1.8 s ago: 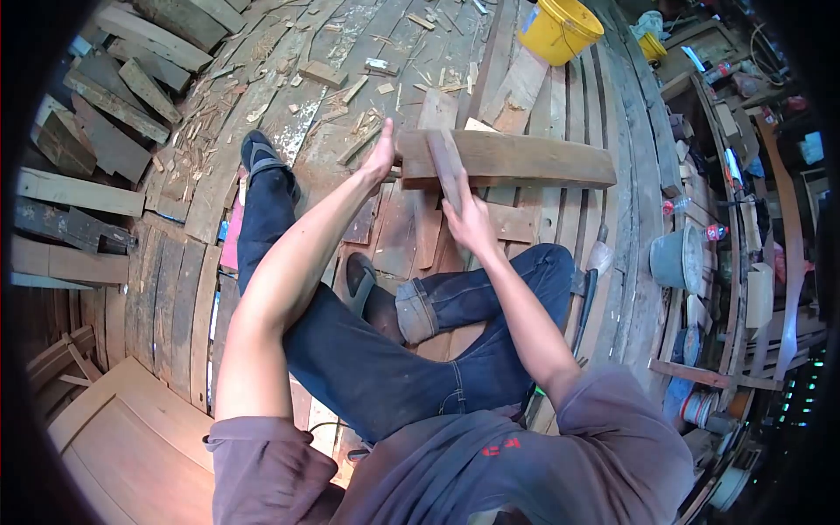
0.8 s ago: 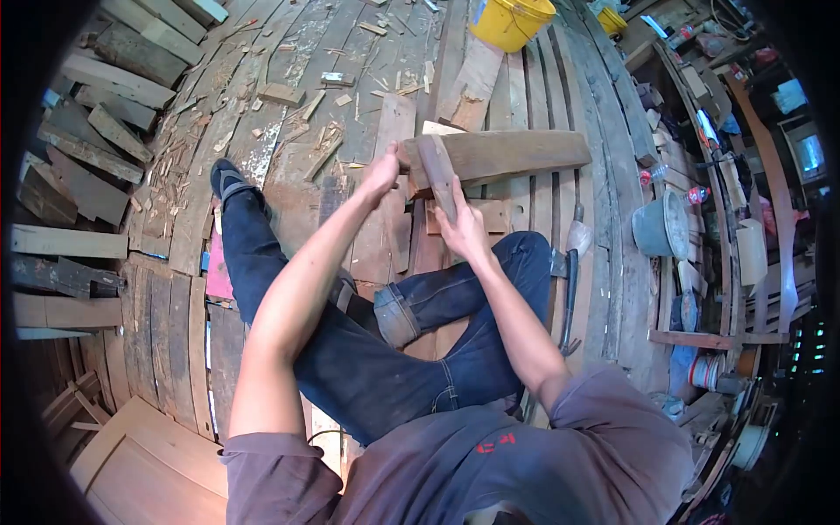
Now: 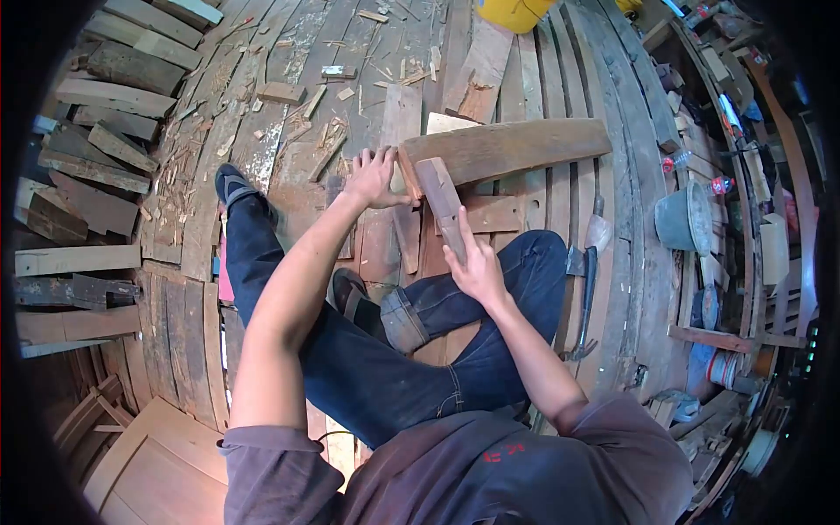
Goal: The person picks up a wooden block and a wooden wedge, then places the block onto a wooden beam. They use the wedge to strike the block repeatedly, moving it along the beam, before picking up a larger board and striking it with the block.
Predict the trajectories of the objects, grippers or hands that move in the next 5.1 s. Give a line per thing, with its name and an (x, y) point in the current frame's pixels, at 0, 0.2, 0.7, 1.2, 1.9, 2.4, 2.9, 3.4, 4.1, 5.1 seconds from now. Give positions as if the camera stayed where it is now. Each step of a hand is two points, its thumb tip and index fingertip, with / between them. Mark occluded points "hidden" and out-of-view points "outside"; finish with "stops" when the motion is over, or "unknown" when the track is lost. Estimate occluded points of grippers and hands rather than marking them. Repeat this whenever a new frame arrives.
small rectangular wooden block: (445, 207) (424, 169) (412, 173) (413, 193) (422, 238) (427, 223) (421, 222) (438, 234) (506, 230) (482, 190)
left hand: (408, 205)/(392, 139) (383, 215)/(390, 153) (351, 183)/(335, 163) (348, 182)/(326, 164) (351, 181)/(336, 154) (351, 185)/(335, 157) (352, 180)/(338, 158) (385, 190)/(380, 179) (409, 187)/(403, 191) (384, 163)/(371, 157)
right hand: (448, 240)/(464, 198) (432, 206)/(448, 165) (429, 219)/(431, 167) (438, 239)/(428, 189) (442, 281)/(446, 233) (443, 264)/(458, 250) (438, 258)/(453, 250) (450, 268)/(464, 256) (504, 254)/(511, 257) (476, 224)/(501, 186)

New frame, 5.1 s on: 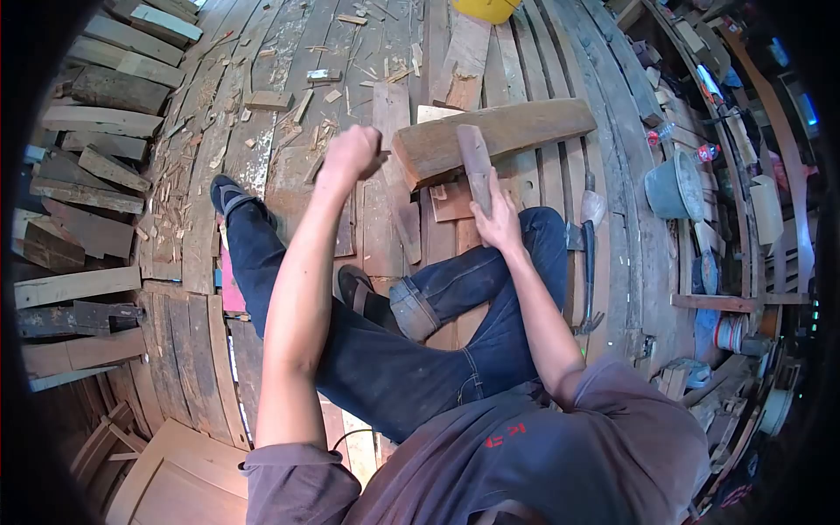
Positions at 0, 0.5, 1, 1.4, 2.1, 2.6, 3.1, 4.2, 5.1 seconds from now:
small rectangular wooden block: (478, 172) (428, 167) (485, 146) (505, 145) (479, 173) (457, 173) (499, 147) (506, 151) (478, 172)
left hand: (382, 153)/(368, 149) (382, 141)/(366, 140) (381, 151)/(367, 149) (396, 176)/(370, 145) (426, 191)/(400, 122) (418, 198)/(398, 130) (384, 164)/(366, 139) (420, 197)/(397, 129) (397, 200)/(387, 144)
right hand: (476, 204)/(496, 166) (440, 206)/(442, 161) (483, 177)/(494, 141) (492, 172)/(510, 139) (491, 203)/(513, 166) (475, 204)/(496, 193) (493, 171)/(515, 170) (497, 173)/(518, 175) (490, 207)/(511, 186)

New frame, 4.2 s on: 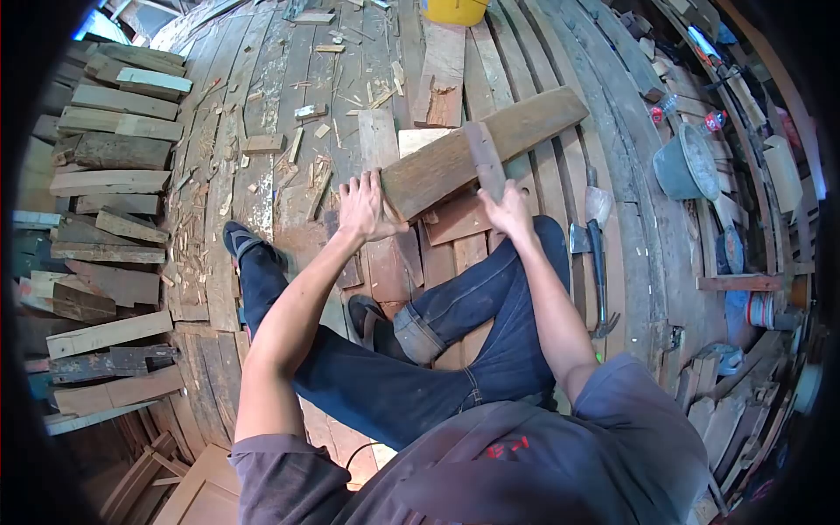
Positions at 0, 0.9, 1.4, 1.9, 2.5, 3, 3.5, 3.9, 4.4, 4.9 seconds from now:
small rectangular wooden block: (487, 165) (460, 194) (464, 176) (465, 177) (431, 204) (421, 208) (463, 163) (490, 153) (442, 175) (452, 170)
left hand: (403, 229)/(371, 166) (381, 235)/(366, 180) (379, 235)/(360, 181) (376, 235)/(361, 179) (375, 238)/(360, 178) (375, 239)/(359, 180) (354, 241)/(356, 180) (364, 239)/(356, 179) stops
right hand: (480, 191)/(505, 188) (475, 228)/(498, 201) (468, 219)/(491, 200) (475, 216)/(496, 198) (454, 243)/(472, 217) (440, 246)/(432, 211) (461, 191)/(466, 158) (484, 180)/(494, 151) (451, 209)/(448, 174) (473, 202)/(462, 170)

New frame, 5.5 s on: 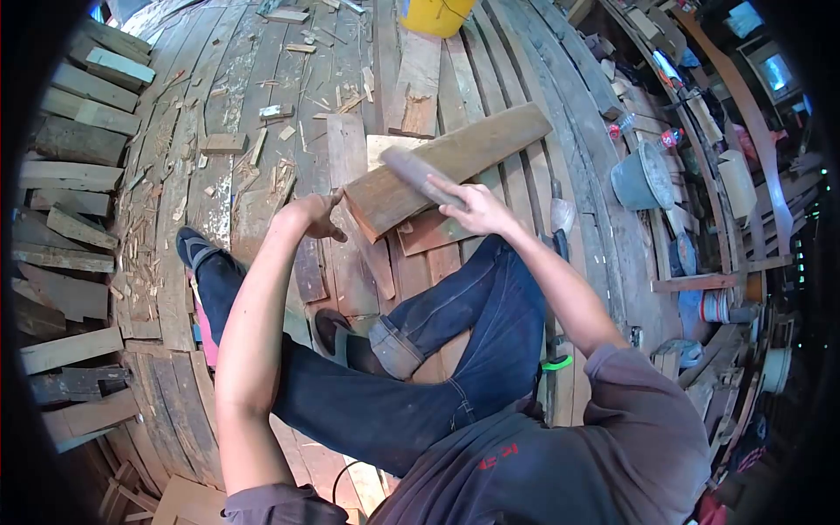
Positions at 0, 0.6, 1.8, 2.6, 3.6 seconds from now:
small rectangular wooden block: (423, 179) (466, 150) (412, 222) (447, 184) (444, 183)
left hand: (344, 241)/(339, 184) (342, 247)/(338, 186) (339, 250)/(337, 191) (341, 253)/(337, 195) (337, 236)/(325, 196)
right hand: (445, 210)/(434, 177) (465, 173)/(469, 147) (427, 253)/(447, 239) (442, 210)/(462, 211) (440, 208)/(460, 211)

